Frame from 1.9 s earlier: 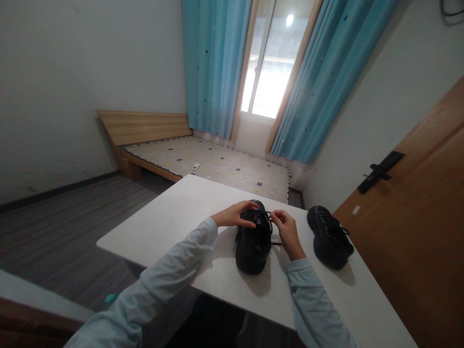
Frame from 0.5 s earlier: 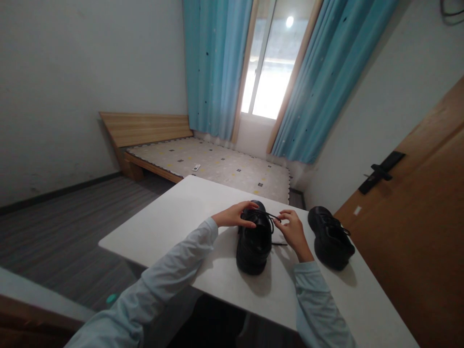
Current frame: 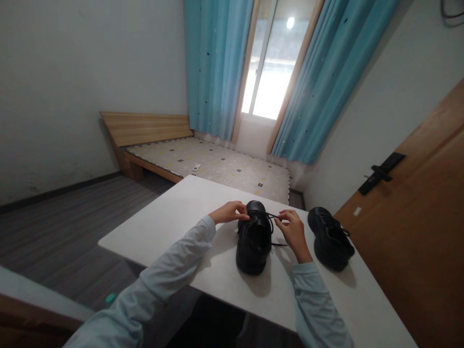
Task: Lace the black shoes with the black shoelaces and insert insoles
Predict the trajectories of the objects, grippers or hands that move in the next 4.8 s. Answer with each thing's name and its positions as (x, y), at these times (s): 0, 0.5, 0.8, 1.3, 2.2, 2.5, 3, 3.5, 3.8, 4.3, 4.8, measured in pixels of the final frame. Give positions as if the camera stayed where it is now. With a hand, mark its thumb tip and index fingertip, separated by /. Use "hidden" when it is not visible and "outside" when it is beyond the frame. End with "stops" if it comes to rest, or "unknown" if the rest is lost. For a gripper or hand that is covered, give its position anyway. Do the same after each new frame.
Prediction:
black shoelace: (269, 216) (269, 216) (269, 216) (271, 212) (272, 217) (273, 218) (274, 216) (274, 218) (269, 219) (258, 214) (258, 214)
left hand: (251, 219)/(246, 217) (251, 211)/(244, 216) (254, 214)/(247, 216) (255, 226)/(258, 206) (254, 230)/(259, 207) (254, 229)/(259, 207) (254, 229)/(259, 208) (254, 229)/(259, 208) (255, 222)/(258, 206) (250, 214)/(247, 210) (250, 213)/(249, 212)
right hand: (274, 216)/(277, 219) (272, 217)/(275, 220) (274, 216)/(277, 218) (286, 210)/(285, 213) (272, 218)/(275, 221) (274, 218)/(276, 223) (284, 216)/(287, 221) (279, 218)/(281, 211) (271, 219)/(271, 209) (261, 226)/(263, 210) (261, 226)/(265, 206)

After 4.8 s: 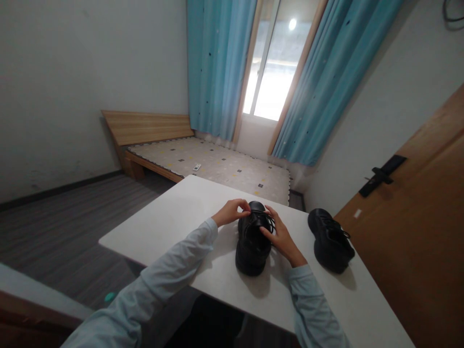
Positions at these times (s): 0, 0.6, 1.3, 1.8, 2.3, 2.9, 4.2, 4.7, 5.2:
black shoelace: (258, 215) (257, 213) (257, 213) (256, 212) (254, 211) (251, 209) (251, 212) (248, 208) (247, 203)
left hand: (250, 214)/(249, 213) (251, 211)/(248, 210) (253, 208)/(246, 207) (248, 217)/(249, 211) (248, 216)/(248, 206) (241, 207)/(240, 200) (245, 218)/(246, 214) (238, 206)/(239, 206) (238, 199)/(239, 198)

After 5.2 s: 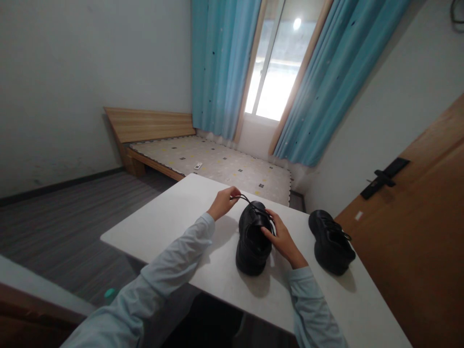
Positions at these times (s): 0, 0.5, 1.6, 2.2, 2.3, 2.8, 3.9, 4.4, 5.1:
black shoelace: (248, 202) (256, 215) (262, 217) (277, 215) (279, 215) (279, 218) (262, 215) (257, 209) (256, 212)
left hand: (239, 198)/(240, 197) (251, 212)/(248, 212) (257, 219)/(256, 218) (249, 213)/(250, 210) (249, 213)/(250, 211) (248, 213)/(249, 212) (250, 210)/(249, 210) (250, 205)/(247, 205) (249, 209)/(247, 209)
right hand: (262, 227)/(265, 210) (263, 227)/(265, 210) (264, 223)/(264, 222) (303, 212)/(303, 214) (309, 213)/(309, 215) (309, 213)/(313, 214) (263, 224)/(266, 210) (263, 224)/(266, 214) (263, 224)/(266, 215)

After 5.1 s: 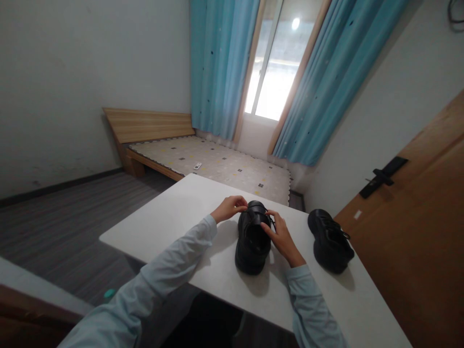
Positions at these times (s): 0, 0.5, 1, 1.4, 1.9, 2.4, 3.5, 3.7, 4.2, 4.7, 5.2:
black shoelace: (255, 212) (251, 211) (245, 201) (239, 192) (238, 193) (233, 188) (245, 208) (244, 206) (239, 194) (229, 185) (217, 183)
left hand: (248, 209)/(247, 209) (237, 211)/(239, 210) (235, 196)/(236, 196) (231, 184)/(232, 186) (232, 181)/(232, 186) (225, 178)/(228, 181) (243, 214)/(242, 213) (243, 210)/(242, 211) (232, 194)/(233, 195) (222, 184)/(223, 185) (210, 176)/(211, 177)

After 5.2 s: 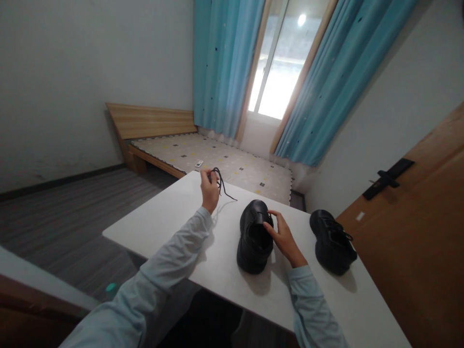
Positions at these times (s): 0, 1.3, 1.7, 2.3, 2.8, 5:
black shoelace: (220, 180) (222, 198) (223, 200) (221, 195) (217, 192) (218, 194)
left hand: (212, 172)/(213, 174) (223, 193)/(223, 193) (236, 203)/(228, 194) (221, 200)/(225, 193) (229, 196)/(229, 190) unknown

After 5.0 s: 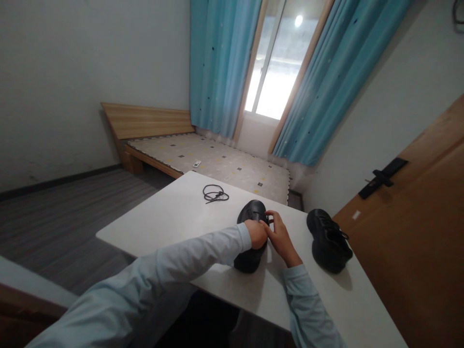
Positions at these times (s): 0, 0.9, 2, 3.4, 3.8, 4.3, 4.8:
gray insole: hidden hidden hidden (268, 223) (255, 238) (249, 270) (248, 257)
black shoe: (251, 238) (253, 238) (253, 238) (254, 240) (251, 234) (232, 239) (232, 239)
right hand: (262, 221)/(264, 214) (265, 220)/(264, 212) (258, 230)/(258, 219) (258, 229)/(260, 217) (261, 231)/(258, 230) (263, 239)/(262, 237) (267, 227)/(263, 225)

